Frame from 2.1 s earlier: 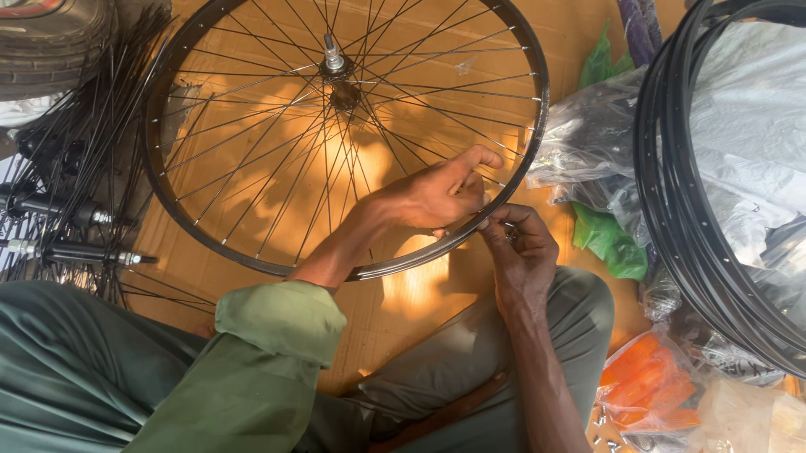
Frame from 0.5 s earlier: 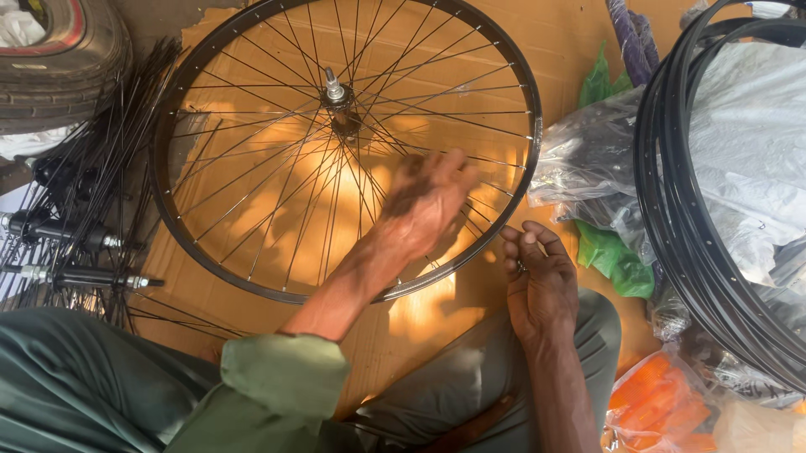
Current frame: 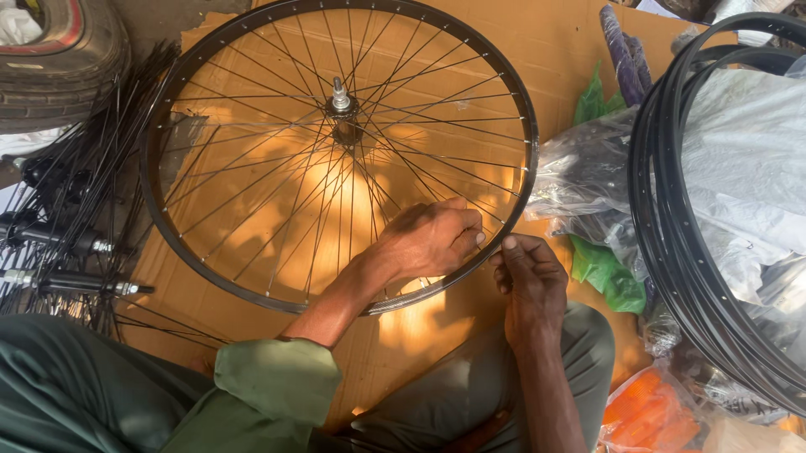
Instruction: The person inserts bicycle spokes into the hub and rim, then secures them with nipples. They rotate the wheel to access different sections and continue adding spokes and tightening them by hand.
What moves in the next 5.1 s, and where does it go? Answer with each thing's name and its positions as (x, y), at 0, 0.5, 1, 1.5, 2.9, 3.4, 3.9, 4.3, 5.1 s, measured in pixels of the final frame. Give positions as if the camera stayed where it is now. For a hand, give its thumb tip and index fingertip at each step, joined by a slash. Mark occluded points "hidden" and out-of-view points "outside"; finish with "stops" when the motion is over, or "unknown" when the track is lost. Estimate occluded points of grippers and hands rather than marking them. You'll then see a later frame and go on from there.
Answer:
left hand: (475, 238)/(467, 240) (472, 240)/(474, 241) (471, 237)/(472, 241) (470, 239)/(471, 244) (472, 237)/(473, 239) (491, 233)/(491, 220) (484, 223)/(489, 211) (489, 225)/(495, 194) (480, 228)/(498, 200)
right hand: (510, 239)/(501, 241) (507, 250)/(509, 242) (488, 257)/(494, 255) (486, 260)/(494, 258) (487, 251)/(491, 250) (486, 249)/(489, 245) stops

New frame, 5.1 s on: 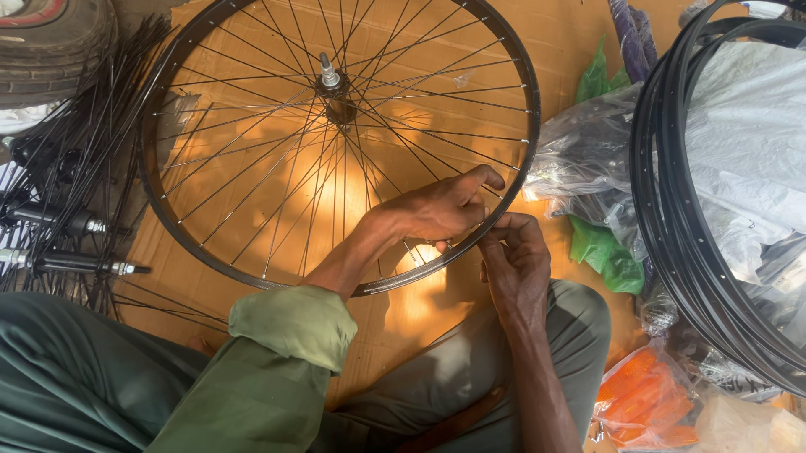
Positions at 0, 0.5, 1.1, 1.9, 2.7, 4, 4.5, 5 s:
laced black bicycle wheel: (339, 106) (334, 106) (336, 117) (313, 122) (319, 118) outside outside outside
left hand: (480, 213)/(498, 184) (483, 218)/(502, 174) (394, 143)/(382, 110) (200, 245)/(184, 235) (155, 231)/(166, 224) outside unknown
right hand: (486, 229)/(488, 227) (487, 227)/(490, 226) (481, 229)/(509, 195) (470, 233)/(504, 196) (491, 225)/(511, 191) (464, 259)/(456, 238) (552, 247)/(549, 234) (596, 249)/(632, 233)

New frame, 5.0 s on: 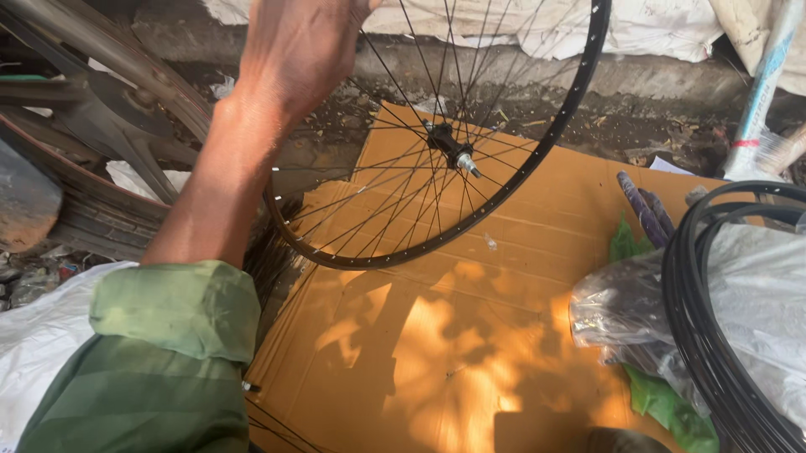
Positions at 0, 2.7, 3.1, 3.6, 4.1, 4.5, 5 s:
laced black bicycle wheel: (441, 126) (299, 73) (309, 119) stops
bare black bicycle rim: hidden hidden hidden (800, 312) (792, 350) (677, 235) (434, 263)
left hand: outside (409, 308)/(409, 282) (401, 315)/(402, 294) (389, 369)/(395, 339) (375, 329)/(402, 311) (343, 284)/(378, 292) (316, 298)/(309, 301)
right hand: (646, 380)/(679, 366) (310, 71)/(307, 36) (445, 232)/(452, 194) (711, 323)/(729, 341) (703, 321)/(740, 338) (605, 326)/(672, 335) (432, 403)/(467, 399)

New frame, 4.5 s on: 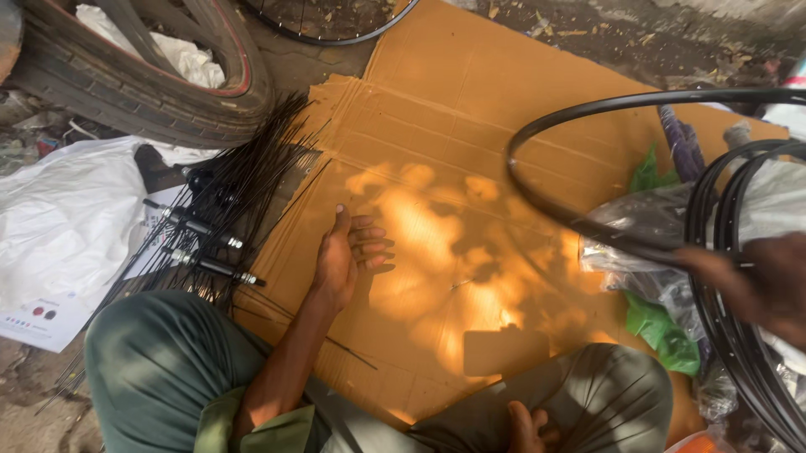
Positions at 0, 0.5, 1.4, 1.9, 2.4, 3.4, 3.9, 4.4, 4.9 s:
bare black bicycle rim: (686, 176) (433, 192) stops
black hub with loose spokes: (217, 267) (217, 267) (217, 267) (217, 267) (215, 233) (343, 29) (395, 130) (422, 171) (415, 172)
left hand: (339, 202)/(373, 216) (309, 216)/(301, 220) (112, 192)/(106, 182) (78, 229)/(35, 219) (145, 158)/(105, 154) (300, 120)/(407, 85) (360, 77)/(366, 87) (415, 122)/(403, 135) (397, 168)/(406, 173)
right hand: (603, 257)/(666, 268) (421, 321)/(455, 320) (393, 309)/(390, 301) (209, 265)/(155, 246) (239, 247)/(174, 206) (397, 82)/(368, 15) (445, 223)/(441, 212) (481, 327)/(476, 329) (452, 285)/(447, 293)

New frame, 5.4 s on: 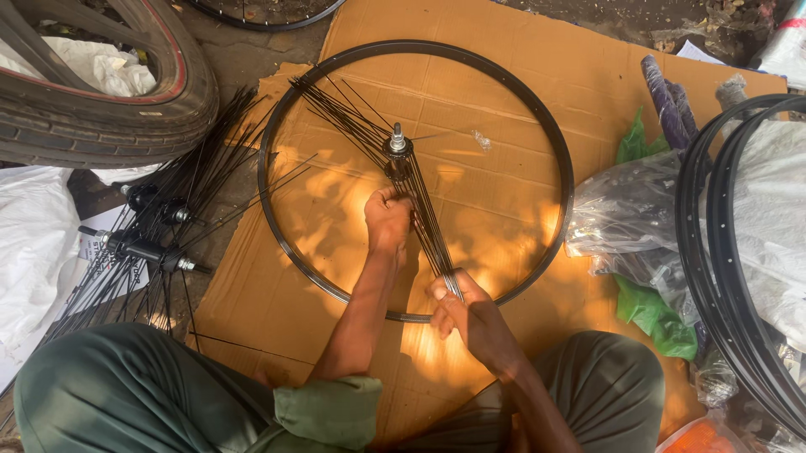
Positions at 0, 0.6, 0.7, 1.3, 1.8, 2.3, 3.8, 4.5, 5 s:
black hub with loose spokes: (398, 159) (396, 157) (396, 154) (402, 154) (399, 155) (404, 156) (403, 155) (380, 156) (379, 160)
left hand: (411, 199)/(408, 192) (361, 195)/(355, 188) (349, 184)/(338, 168) (319, 189)/(310, 181) (243, 176)/(226, 162) (436, 181)/(432, 184) (431, 17)/(441, 26) (261, 37)/(273, 44) (293, 30)/(249, 14)
right hand: (438, 289)/(432, 293) (447, 283)/(433, 280) (447, 283)/(435, 280) (458, 281)/(443, 279) (456, 286)/(443, 279) (443, 294)/(435, 288) (451, 268)/(437, 261) (458, 255)/(434, 250) (459, 264)/(436, 254)

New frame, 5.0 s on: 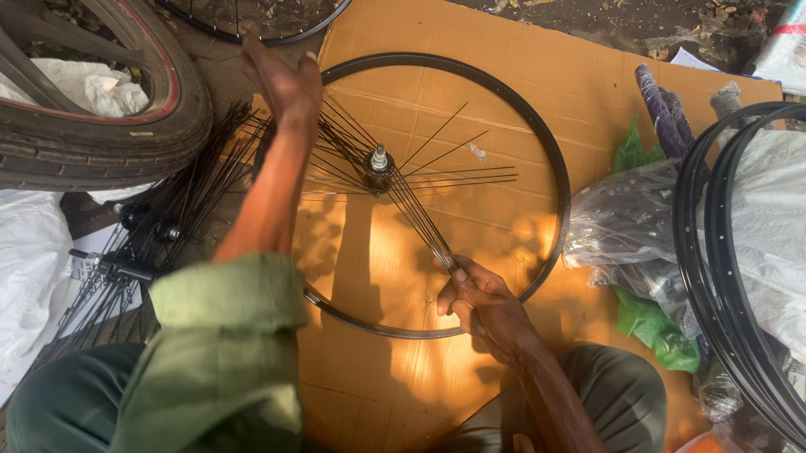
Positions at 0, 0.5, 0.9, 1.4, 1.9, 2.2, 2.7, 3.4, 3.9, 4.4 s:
black hub with loose spokes: (379, 171) (408, 165) (407, 168) (403, 165) stops
left hand: (296, 44)/(253, 29) (423, 185)/(420, 190) (376, 181)/(375, 165) (370, 171)/(374, 163) (385, 184)/(374, 170) (416, 183)/(400, 193) (417, 190)/(403, 190) (414, 194)/(420, 188) (400, 185)/(409, 201) (438, 193)/(447, 199)
right hand: (458, 274)/(436, 264) (475, 268)/(452, 258) (466, 273)/(449, 252) (470, 267)/(451, 250) (464, 269)/(448, 251) (463, 266)/(448, 248) (452, 286)/(450, 245) (457, 289)/(442, 259) (499, 246)/(502, 219) (470, 270)/(468, 239)

